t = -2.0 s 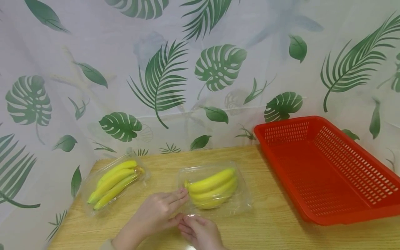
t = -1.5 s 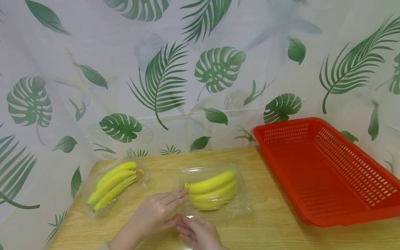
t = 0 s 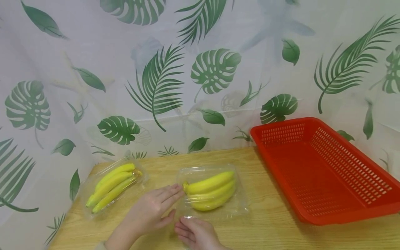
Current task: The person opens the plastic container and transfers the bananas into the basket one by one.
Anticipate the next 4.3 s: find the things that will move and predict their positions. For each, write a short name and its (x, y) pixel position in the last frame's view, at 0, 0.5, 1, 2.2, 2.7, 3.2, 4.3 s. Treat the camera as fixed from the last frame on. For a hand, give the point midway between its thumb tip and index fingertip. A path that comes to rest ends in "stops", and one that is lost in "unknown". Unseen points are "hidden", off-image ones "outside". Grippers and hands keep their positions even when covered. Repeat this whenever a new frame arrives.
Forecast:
clear plastic clamshell container: (212, 192) (213, 192) (212, 191) (212, 190) (211, 188) (211, 185) (211, 184)
left hand: (188, 195) (186, 189) (185, 181) (184, 167) (184, 159) (185, 152) (184, 146)

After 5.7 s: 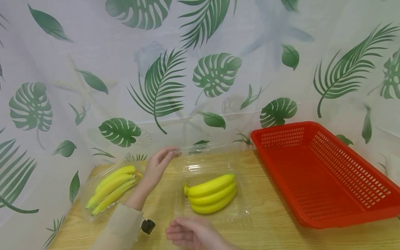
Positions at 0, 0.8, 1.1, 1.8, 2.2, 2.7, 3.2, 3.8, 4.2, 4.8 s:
right hand: (181, 212) (192, 193) (196, 187) (204, 177) (207, 173) (210, 166) (209, 166) (210, 170) (209, 174) (209, 180)

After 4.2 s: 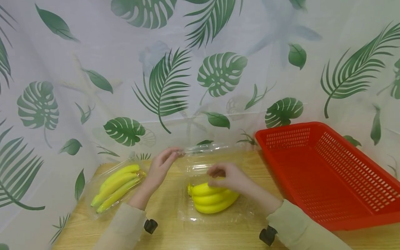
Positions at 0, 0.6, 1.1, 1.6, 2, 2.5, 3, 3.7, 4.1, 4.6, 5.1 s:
bunch of yellow bananas: (214, 196) (213, 195) (214, 197) (214, 197) (213, 196) (209, 195) (212, 193) (212, 191) (212, 190) (215, 187) (224, 186)
right hand: (213, 174) (213, 180) (212, 182) (213, 183) (213, 182) (213, 181) (214, 178) (214, 175) (215, 173) (218, 169) (222, 165)

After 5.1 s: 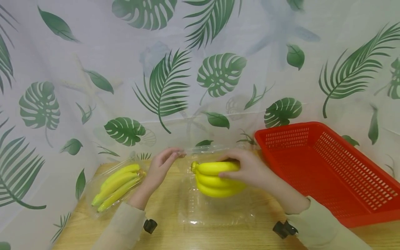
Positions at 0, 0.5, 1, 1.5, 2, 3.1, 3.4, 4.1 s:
bunch of yellow bananas: (220, 178) (226, 177) (234, 175) (247, 171) (265, 167) (299, 157) (305, 154) (308, 152)
right hand: (222, 164) (226, 163) (234, 160) (247, 157) (263, 152) (296, 143) (302, 140) (305, 137)

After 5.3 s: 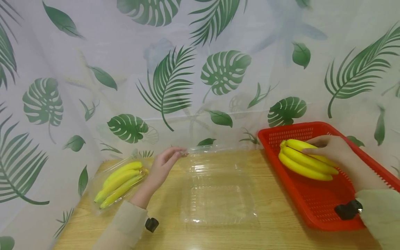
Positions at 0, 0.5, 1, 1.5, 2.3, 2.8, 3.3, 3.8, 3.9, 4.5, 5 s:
bunch of yellow bananas: (307, 160) (306, 164) (307, 166) stops
right hand: (303, 144) (300, 149) (300, 152) (300, 150) (297, 146) (291, 143) (283, 143) (273, 144) (271, 145) (262, 149) (255, 150)

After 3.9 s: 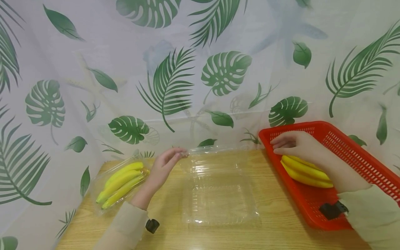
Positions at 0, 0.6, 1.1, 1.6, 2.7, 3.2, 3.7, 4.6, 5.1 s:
clear plastic clamshell container: (219, 187) (220, 187) (220, 187) (220, 187) (220, 186) (219, 183) (215, 180) (212, 174) (209, 171)
left hand: (192, 150) (192, 151) (192, 153) (190, 154) (192, 158) (193, 161) (194, 164) (194, 169) (192, 170)
right hand: (272, 145) (263, 149) (256, 150) (251, 150) (250, 149) (247, 153) (245, 157) (240, 162) (234, 165)

